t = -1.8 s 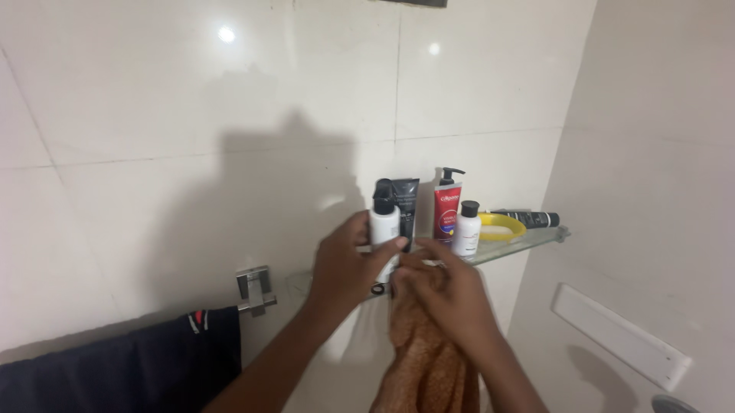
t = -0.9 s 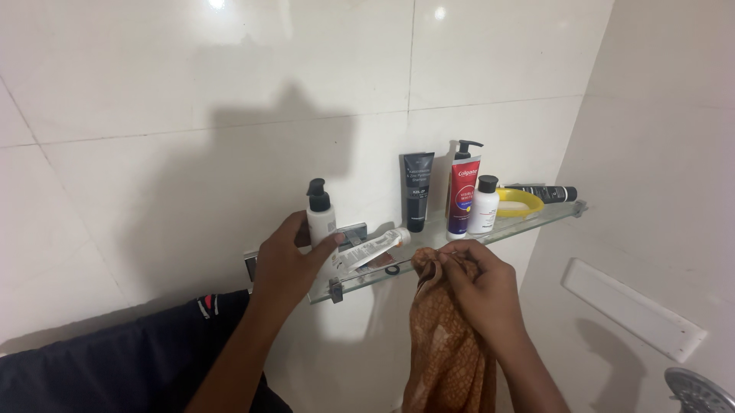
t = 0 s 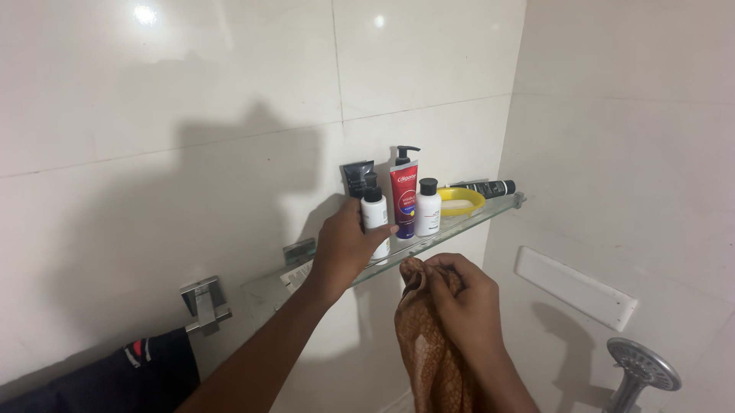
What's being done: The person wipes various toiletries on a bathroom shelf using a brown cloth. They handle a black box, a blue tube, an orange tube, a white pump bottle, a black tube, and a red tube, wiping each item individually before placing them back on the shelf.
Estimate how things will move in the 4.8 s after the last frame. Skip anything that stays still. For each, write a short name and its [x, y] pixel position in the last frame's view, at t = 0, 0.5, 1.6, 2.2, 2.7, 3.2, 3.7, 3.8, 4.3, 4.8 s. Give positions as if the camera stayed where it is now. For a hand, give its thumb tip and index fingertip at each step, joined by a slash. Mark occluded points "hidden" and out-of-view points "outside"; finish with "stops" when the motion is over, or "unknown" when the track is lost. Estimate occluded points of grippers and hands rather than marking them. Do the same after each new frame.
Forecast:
black shampoo tube: [357, 184] [357, 184] [357, 184] [361, 195] [360, 226] [389, 195] [323, 72] [388, 115] [538, 232] [612, 302]
brown cloth: [431, 344] [436, 341] [444, 294] [509, 287] [513, 304] [498, 325] [486, 308] [498, 297] [486, 266] [577, 377]
left hand: [395, 228]/[374, 210] [366, 190]/[341, 178] [342, 189]/[328, 181] [361, 216]/[346, 215] [363, 218]/[348, 213] [360, 221]/[348, 224] [329, 124]/[318, 144] [355, 169]/[367, 189] [439, 269]/[504, 259] [563, 337]/[545, 297]
right hand: [431, 270]/[430, 264] [446, 276]/[446, 270] [490, 196]/[486, 193] [602, 182]/[596, 177] [596, 216]/[592, 211] [542, 238]/[537, 236] [585, 233]/[579, 229] [626, 212]/[614, 204] [484, 323]/[471, 277] [567, 321]/[560, 297]

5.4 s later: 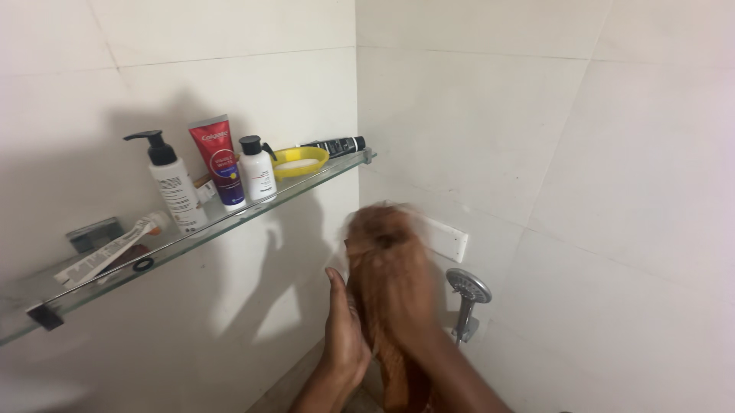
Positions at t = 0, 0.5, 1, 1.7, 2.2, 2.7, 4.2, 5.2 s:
black shampoo tube: hidden hidden [362, 295] [373, 340] [367, 346] [352, 302] hidden [288, 284]
brown cloth: [379, 281] [379, 272] [419, 309] [380, 303] [378, 308] [410, 326] [318, 292] [343, 311]
left hand: [330, 272]/[360, 263] [354, 290]/[388, 280] [358, 282]/[378, 278] [368, 303]/[384, 289] [365, 303]/[379, 288] [348, 297]/[363, 287] [292, 283]/[329, 259] [309, 274]/[309, 264]
right hand: [384, 261]/[380, 244] [389, 292]/[393, 262] [468, 249]/[443, 244] [380, 279]/[373, 264] [379, 282]/[375, 259] [455, 243]/[436, 265] [325, 317]/[324, 281] [342, 310]/[337, 303]

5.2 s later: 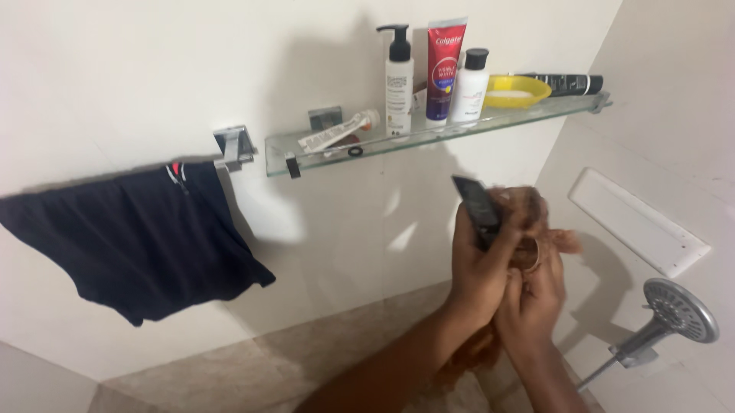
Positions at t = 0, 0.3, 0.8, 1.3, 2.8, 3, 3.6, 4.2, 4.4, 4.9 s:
black shampoo tube: [480, 212] [461, 233] [464, 231] [480, 228] hidden hidden [429, 188] [429, 171] [440, 167] [528, 79]
brown cloth: [511, 264] [519, 285] [509, 287] [540, 306] [526, 213] [520, 231] [503, 244] [451, 271] [507, 248] [557, 178]
left hand: [507, 210]/[504, 201] [452, 201]/[465, 207] [457, 207]/[476, 204] [466, 201]/[482, 209] [479, 228]/[523, 217] [494, 244]/[513, 218] [427, 187]/[448, 194] [425, 176]/[443, 168] [443, 171]/[456, 165] [505, 107]/[499, 82]
right hand: [511, 263]/[508, 253] [542, 272]/[537, 271] [503, 319]/[509, 298] [588, 285]/[588, 254] [516, 215]/[551, 176] [537, 187]/[542, 179] [544, 189]/[548, 185] [483, 220]/[481, 231] [542, 187]/[547, 181] [586, 44]/[581, 40]

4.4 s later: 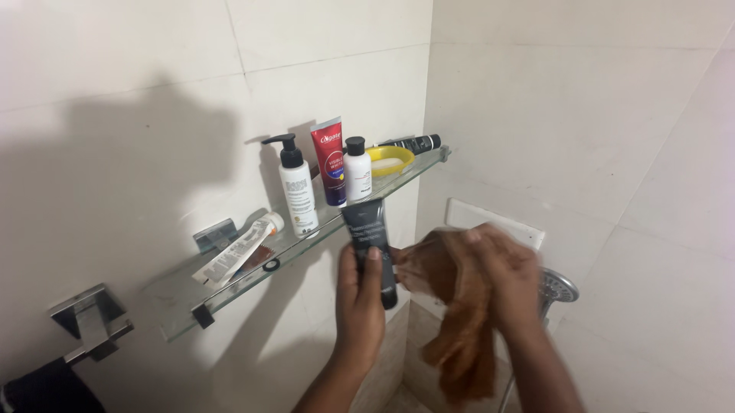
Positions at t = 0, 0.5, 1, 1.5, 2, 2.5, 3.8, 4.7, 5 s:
black shampoo tube: [371, 250] [417, 165] [387, 138] [377, 145] [376, 149] [376, 162] stops
red Colgate toothpaste tube: [330, 163] [330, 163] [330, 163] [330, 163] [330, 163] [330, 163] [433, 274] [416, 313] [420, 295]
brown cloth: [459, 304] [467, 230] [433, 192] [420, 195] [416, 194] [431, 179] [519, 275] [482, 336] [486, 372]
left hand: [377, 254]/[382, 242] [411, 186]/[398, 167] [354, 237]/[351, 236] [359, 247]/[356, 246] [359, 249]/[351, 245] [348, 256]/[341, 253] [415, 285]/[449, 289] [422, 307]/[429, 309] [415, 293]/[432, 285]
right hand: [463, 242]/[462, 235] [447, 128]/[441, 125] [407, 98]/[403, 98] [391, 104]/[386, 102] [387, 110]/[385, 106] [390, 96]/[387, 76] [575, 226]/[577, 223] [519, 311]/[518, 293] [482, 363]/[492, 329]

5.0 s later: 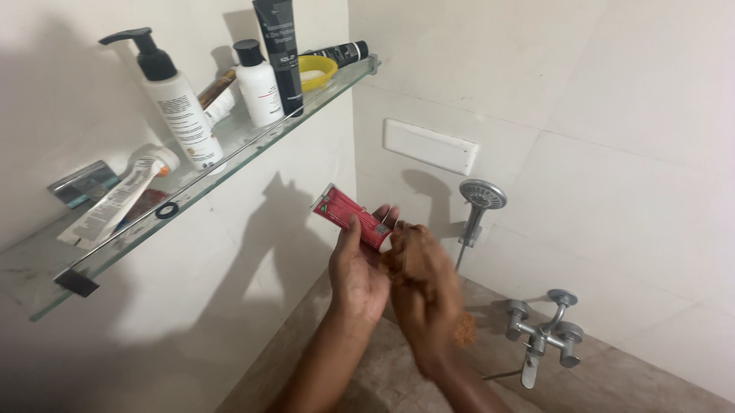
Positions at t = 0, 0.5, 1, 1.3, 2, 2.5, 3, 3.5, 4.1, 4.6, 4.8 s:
red Colgate toothpaste tube: [355, 219] [365, 212] [366, 223] [348, 209] [353, 196] [389, 182] [388, 191] [402, 252] [443, 260] [385, 217] [360, 226]
brown cloth: [419, 281] [396, 277] [384, 270] [383, 296] [379, 235] [412, 219] [413, 232] [458, 278] [461, 220] [423, 256] [413, 289]
left hand: [346, 217]/[364, 207] [367, 231]/[384, 219] [342, 237]/[390, 230] [327, 242]/[372, 224] [323, 214]/[383, 199] [362, 196]/[416, 192] [364, 202]/[410, 198] [395, 237]/[414, 246] [452, 267]/[439, 271] [371, 226]/[403, 214] [350, 207]/[373, 212]
right hand: [416, 274]/[424, 241] [397, 255]/[381, 227] [367, 285]/[358, 246] [363, 251]/[361, 209] [371, 263]/[361, 226] [401, 252]/[397, 213] [405, 239]/[403, 204] [494, 198]/[482, 188] [467, 206]/[464, 200] [406, 275]/[404, 245] [437, 283]/[429, 270]

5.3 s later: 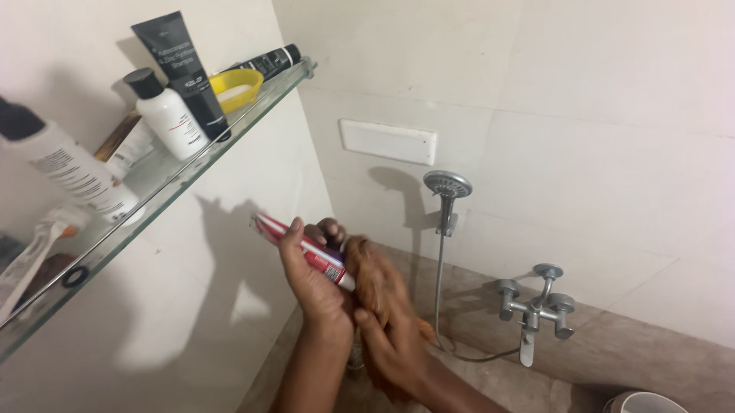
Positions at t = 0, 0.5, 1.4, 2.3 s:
red Colgate toothpaste tube: [308, 251] [318, 234] [332, 221] [282, 160]
brown cloth: [373, 281] [384, 299] [401, 259] [372, 204]
left hand: [297, 224]/[316, 238] [289, 216]/[315, 201] [300, 216]/[325, 203] [264, 150]/[280, 172]
right hand: [362, 301]/[360, 258] [378, 271]/[371, 253] [401, 253]/[396, 239] [281, 116]/[266, 105]

